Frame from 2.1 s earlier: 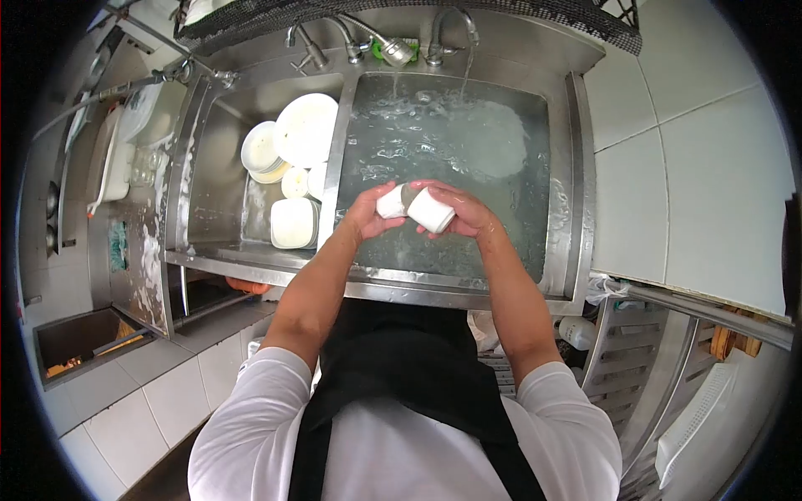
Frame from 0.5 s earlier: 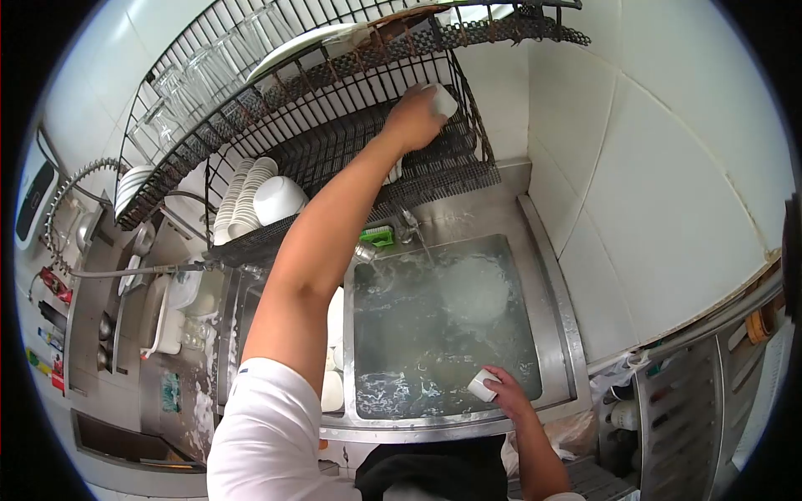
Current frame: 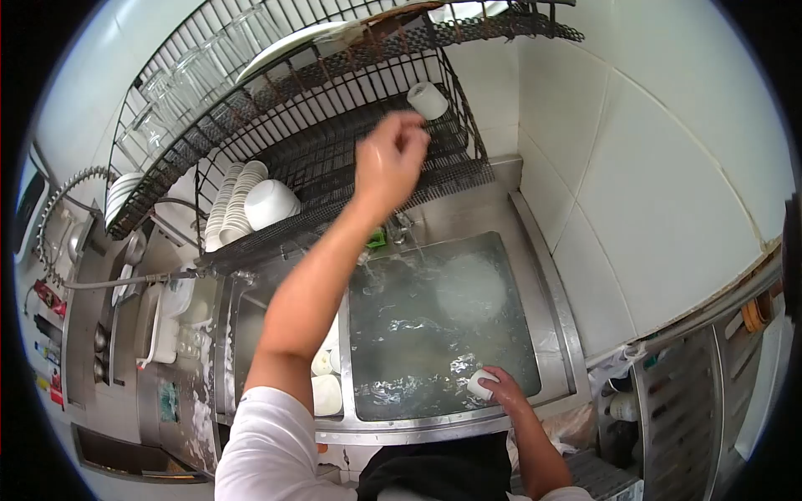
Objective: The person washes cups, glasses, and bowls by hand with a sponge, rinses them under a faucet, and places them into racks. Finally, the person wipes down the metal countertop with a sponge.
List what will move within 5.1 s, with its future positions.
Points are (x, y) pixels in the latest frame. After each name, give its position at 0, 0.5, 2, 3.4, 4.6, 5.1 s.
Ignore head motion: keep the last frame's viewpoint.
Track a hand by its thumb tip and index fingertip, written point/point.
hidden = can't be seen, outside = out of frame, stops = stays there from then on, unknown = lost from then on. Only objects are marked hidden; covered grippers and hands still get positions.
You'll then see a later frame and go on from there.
small white cup: (427, 100) (437, 103) (426, 117) stops
small white cup: (481, 385) (489, 377) (429, 346) (411, 107) stops
left hand: (421, 136)/(416, 123) (443, 101)/(426, 77) (420, 332)/(437, 338) (326, 414)/(321, 407) (239, 405)/(236, 398) (194, 366)/(184, 366)
right hand: (480, 380)/(483, 369) (484, 377)/(489, 364) (427, 357)/(428, 331) (444, 322)/(447, 314) (400, 351)/(401, 350) (202, 328)/(203, 323)

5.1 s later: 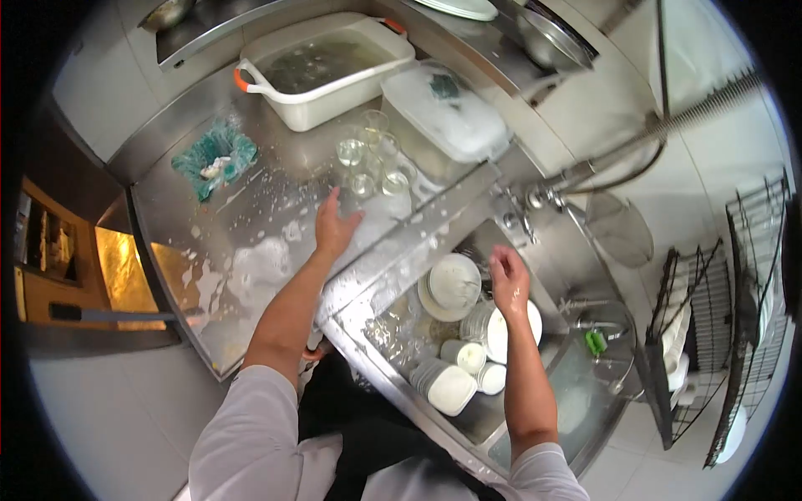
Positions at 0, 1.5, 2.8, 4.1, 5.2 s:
soapy green and blue sponge: (445, 85) (437, 166) (484, 336) (453, 352) (459, 319)
clear drinking glass: (361, 187) (369, 211) (456, 322) (316, 202) (306, 172)
clear drinking glass: (351, 153) (351, 153) (351, 153) (351, 153) (380, 234)
left hand: (357, 213)/(336, 189) (380, 229)/(367, 194) (461, 311)/(456, 309) (335, 218)/(312, 194) (391, 253)/(385, 221)
right hand: (496, 260)/(497, 250) (437, 159)/(438, 151) (470, 335)/(469, 321) (457, 353)/(456, 340) (459, 323)/(464, 309)

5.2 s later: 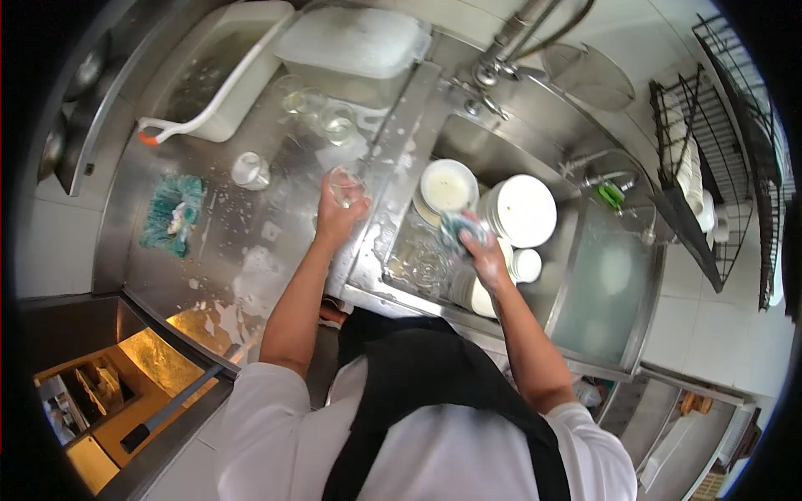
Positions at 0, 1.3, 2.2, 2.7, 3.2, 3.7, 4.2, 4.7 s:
soapy green and blue sponge: (461, 229) (460, 256) (468, 270) (480, 284) (475, 286) (474, 226) (463, 244) (467, 267)
clear drinking glass: (347, 185) (440, 256) (276, 211) (265, 196) stops
clear drinking glass: (337, 124) (337, 124) (337, 124) (337, 124) (340, 131) (441, 243) (451, 242) (457, 256)
left hand: (365, 198)/(344, 171) (455, 235)/(451, 243) (301, 215)/(264, 206) (347, 176)/(323, 170) (364, 132)/(332, 122) (442, 248)/(440, 222) (447, 217)/(450, 226) (468, 237)/(460, 246)
right hand: (463, 233)/(463, 216) (454, 282)/(453, 265) (468, 266)/(464, 262) (480, 277)/(478, 274) (480, 280)/(477, 276) (473, 228)/(466, 216) (451, 262)/(450, 244) (463, 281)/(464, 268)

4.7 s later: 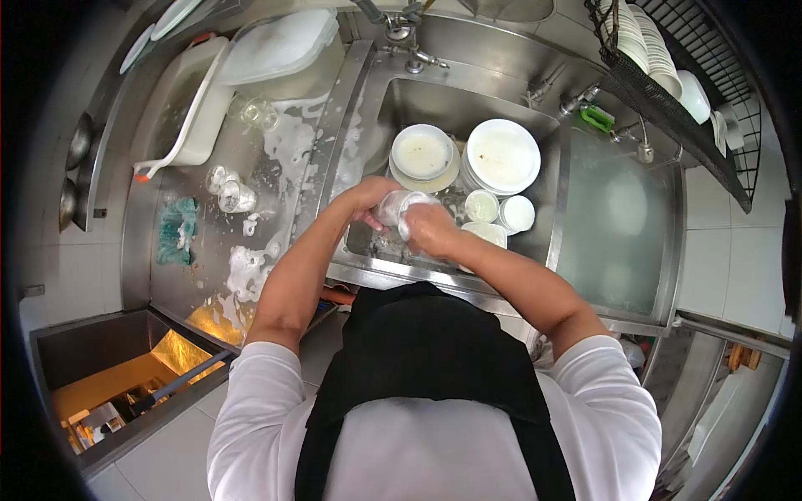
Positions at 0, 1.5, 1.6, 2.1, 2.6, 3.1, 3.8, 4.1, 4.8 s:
soapy green and blue sponge: (411, 218) (304, 54) (303, 50) (366, 176) (399, 156) (367, 176) (386, 212) (365, 176) (402, 201)
clear drinking glass: (399, 209) (242, 225) stops
clear drinking glass: (266, 118) (266, 118) (266, 118) (263, 112) (301, 151) (360, 185) (369, 210) (355, 207) (242, 154)
left hand: (405, 187)/(406, 199) (282, 238)/(269, 235) (283, 215)/(269, 209) (274, 110)/(245, 121) (310, 152)/(291, 141) (340, 169)/(343, 159) (359, 180)/(369, 194) (338, 179)/(371, 193) (260, 152)/(235, 167)
right hand: (408, 233)/(409, 221) (303, 62)/(307, 58) (297, 56)/(303, 53) (365, 170)/(368, 163) (395, 163)/(394, 150) (354, 181)/(354, 177) (382, 239)/(382, 223) (349, 191)/(353, 183) (403, 186)/(405, 187)

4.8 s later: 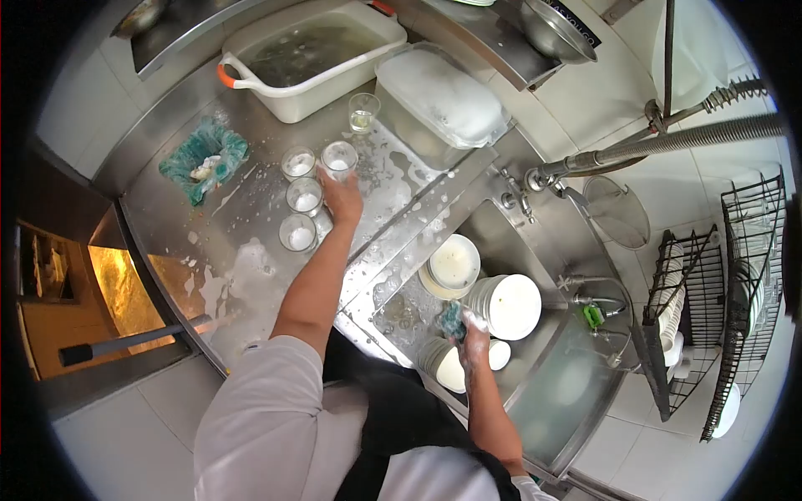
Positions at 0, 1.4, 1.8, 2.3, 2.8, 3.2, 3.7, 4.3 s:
soapy green and blue sponge: (455, 319) (454, 319) (448, 306) (458, 331) (475, 305) (461, 317) (466, 309) (460, 314)
clear drinking glass: (363, 113) (363, 113) (372, 122) (400, 157) (431, 254) (448, 318) (445, 307) (435, 320)
left hand: (361, 177)/(324, 166) (261, 130)/(258, 126) (361, 130)/(351, 102) (403, 171)/(393, 139) (439, 256)/(437, 231) (458, 304)/(454, 306) (453, 298)/(449, 297) (449, 303)/(447, 322)
right hand: (466, 311)/(462, 309) (468, 313)/(466, 310) (460, 299)/(457, 299) (465, 328)/(462, 321) (482, 304)/(484, 289) (474, 308)/(468, 300) (458, 311)/(456, 305) (442, 316)/(441, 311)

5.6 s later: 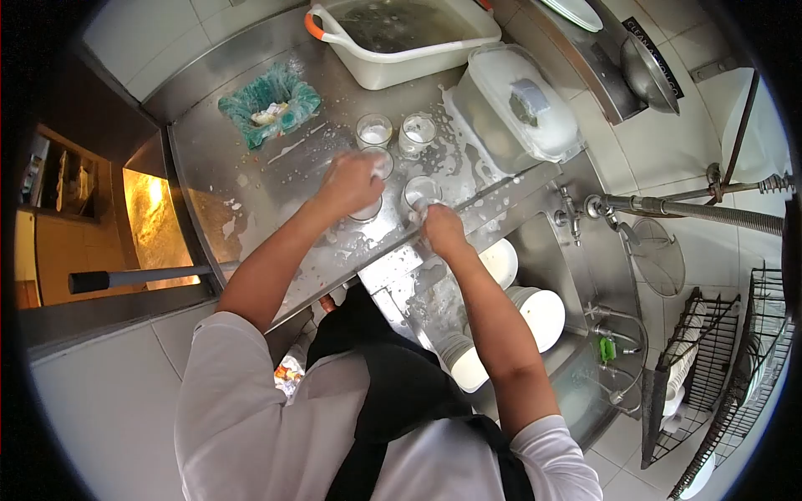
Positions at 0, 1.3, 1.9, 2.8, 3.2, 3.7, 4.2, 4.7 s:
clear drinking glass: (373, 132) (373, 132) (373, 132) (380, 133) (347, 152) (436, 196) (499, 278) (449, 217)
clear drinking glass: (378, 163) (378, 163) (365, 159) (345, 153) (315, 174) hidden hidden hidden
clear drinking glass: (365, 205) (365, 205) (365, 205) (369, 188) (341, 210) hidden hidden hidden
clear drinking glass: (417, 133) (417, 133) (417, 133) (417, 130) (428, 180) (482, 306) (510, 363) (480, 365)
clear drinking glass: (422, 195) (425, 190) (410, 177) (398, 164) (369, 181) (419, 239) (505, 310) (453, 262)
left hand: (374, 176)/(383, 164) (360, 162)/(361, 141) (366, 166)/(388, 142) (368, 171)/(377, 169) (342, 189)/(352, 188) (415, 222)/(420, 203) (478, 282)/(489, 286) (444, 253)/(442, 242)
right hand: (426, 218)/(427, 220) (423, 211)/(425, 211) (409, 202)/(408, 202) (420, 146)/(419, 135) (412, 193)/(420, 154) (504, 303)/(485, 269) (534, 355)/(514, 334) (499, 349)/(479, 339)

